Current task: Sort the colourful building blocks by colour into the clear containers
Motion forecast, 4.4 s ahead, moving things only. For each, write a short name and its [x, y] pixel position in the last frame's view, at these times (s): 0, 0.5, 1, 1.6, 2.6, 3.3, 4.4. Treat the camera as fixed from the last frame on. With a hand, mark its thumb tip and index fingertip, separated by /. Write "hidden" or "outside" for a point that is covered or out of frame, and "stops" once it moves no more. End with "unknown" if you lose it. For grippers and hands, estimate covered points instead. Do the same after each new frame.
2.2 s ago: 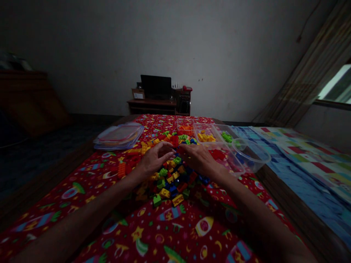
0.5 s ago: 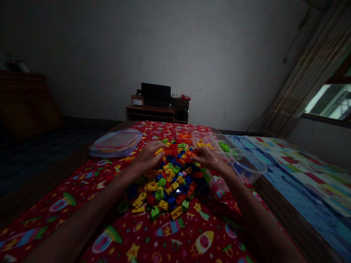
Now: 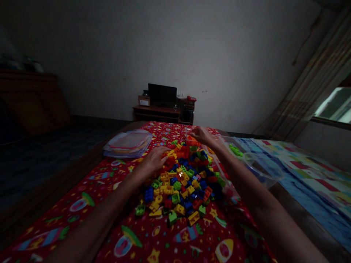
red building block: hidden [184, 151] [201, 158] hidden hidden hidden hidden
red building block: hidden hidden [178, 156] [183, 160] [189, 164] [233, 163] hidden
left hand: [167, 157]/[171, 152] [167, 162]/[170, 159] [176, 159]/[175, 159] [183, 163]/[183, 158] [187, 167]/[189, 155] [168, 164]/[166, 165] [175, 162]/[174, 161]
right hand: [191, 133]/[193, 136] [188, 154]/[184, 150] [204, 156]/[202, 157] [218, 150]/[216, 152] [196, 167]/[197, 169] [240, 161]/[231, 158] [209, 164]/[204, 164]

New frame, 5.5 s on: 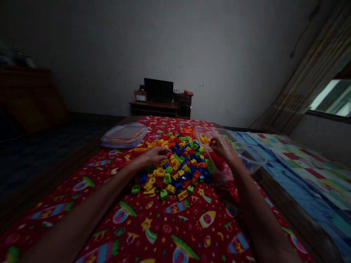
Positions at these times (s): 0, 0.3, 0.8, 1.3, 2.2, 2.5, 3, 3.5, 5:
yellow building block: hidden hidden hidden hidden hidden [167, 157] [179, 151] [207, 136] hidden
left hand: [170, 158]/[172, 155] [170, 158]/[172, 155] [170, 161]/[172, 155] [166, 161]/[171, 155] [163, 162]/[163, 161] [167, 160]/[166, 158] [176, 153]/[175, 147] [174, 165]/[178, 163] [170, 158]/[171, 157]

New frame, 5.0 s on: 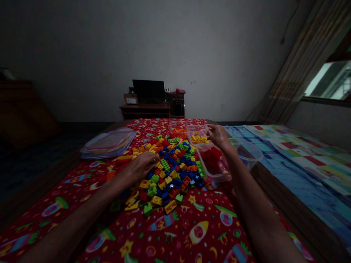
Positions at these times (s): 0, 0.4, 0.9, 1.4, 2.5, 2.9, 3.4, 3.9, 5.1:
yellow building block: hidden [158, 155] [163, 157] [185, 147] hidden hidden hidden hidden hidden
yellow building block: hidden hidden hidden hidden [162, 159] [186, 142] [196, 132] hidden hidden
left hand: [156, 164]/[159, 163] [159, 156]/[158, 155] [163, 160]/[161, 152] [160, 164]/[161, 164] [162, 156]/[158, 160] [179, 182]/[183, 175] [183, 195]/[188, 186] [161, 167]/[166, 156] [158, 165]/[163, 154]
right hand: [208, 131]/[205, 127] [179, 147]/[179, 150] [166, 162]/[164, 158] [183, 154]/[186, 156] [166, 162]/[168, 164] [186, 146]/[183, 148] [198, 135]/[196, 134] [190, 150]/[187, 150] [187, 158]/[189, 156]

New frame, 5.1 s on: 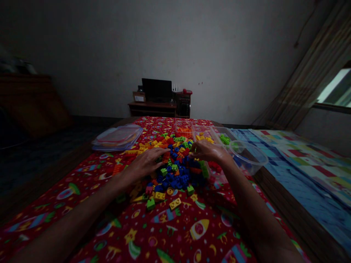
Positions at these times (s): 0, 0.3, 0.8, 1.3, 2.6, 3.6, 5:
green building block: hidden hidden [160, 151] [170, 150] [236, 131] hidden hidden
left hand: [162, 162]/[168, 152] [159, 158]/[162, 150] [162, 155]/[162, 146] [170, 152]/[170, 147] [164, 162]/[167, 159] [184, 210]/[194, 202] [178, 159]/[179, 158]
right hand: [191, 156]/[193, 155] [196, 154]/[195, 155] [194, 137]/[194, 140] [173, 153]/[171, 152] [237, 133]/[236, 131] [198, 143]/[194, 146] [183, 157]/[178, 157]

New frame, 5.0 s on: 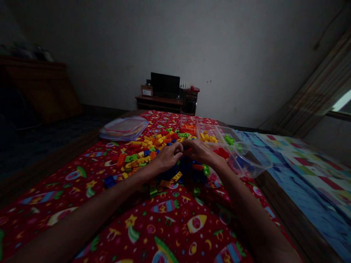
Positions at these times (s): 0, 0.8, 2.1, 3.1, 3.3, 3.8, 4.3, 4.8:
blue building block: hidden hidden hidden [178, 145] [188, 140] [214, 129] hidden hidden
left hand: [181, 154]/[181, 153] [185, 159]/[185, 157] [162, 156]/[162, 153] [177, 147]/[174, 156] [168, 146]/[167, 149] [171, 149]/[176, 142] [172, 145]/[176, 139] [177, 140]/[178, 133]
right hand: [185, 153]/[180, 152] [245, 134]/[245, 135] [253, 138]/[253, 140] [181, 150]/[178, 146] [189, 145]/[187, 142] [212, 131]/[215, 132] [245, 141]/[247, 142] [193, 141]/[192, 139]

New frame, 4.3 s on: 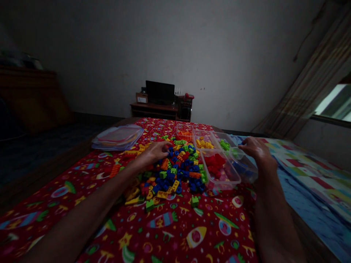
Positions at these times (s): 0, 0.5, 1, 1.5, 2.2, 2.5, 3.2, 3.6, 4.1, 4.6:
blue building block: [171, 150] [175, 149] [199, 141] hidden hidden hidden hidden hidden hidden hidden
blue building block: hidden hidden hidden hidden [185, 150] [216, 137] hidden hidden hidden hidden
blue block with white marking: hidden hidden hidden hidden hidden hidden hidden [182, 152] [188, 151] [210, 139]
left hand: [169, 154]/[173, 147] [174, 148]/[174, 141] [172, 153]/[175, 149] [174, 156]/[180, 153] [183, 149]/[182, 144] [171, 155]/[174, 153] [177, 151]/[178, 146] [183, 151]/[182, 147] [171, 159]/[173, 156] [171, 155]/[173, 145]
right hand: [240, 147]/[242, 147] [190, 149]/[189, 146] [201, 145]/[200, 144] [237, 146]/[236, 142] [189, 150]/[188, 153] [217, 139]/[218, 141] [204, 144]/[202, 141] [184, 157]/[183, 154] [189, 155]/[188, 151] [211, 143]/[212, 141]

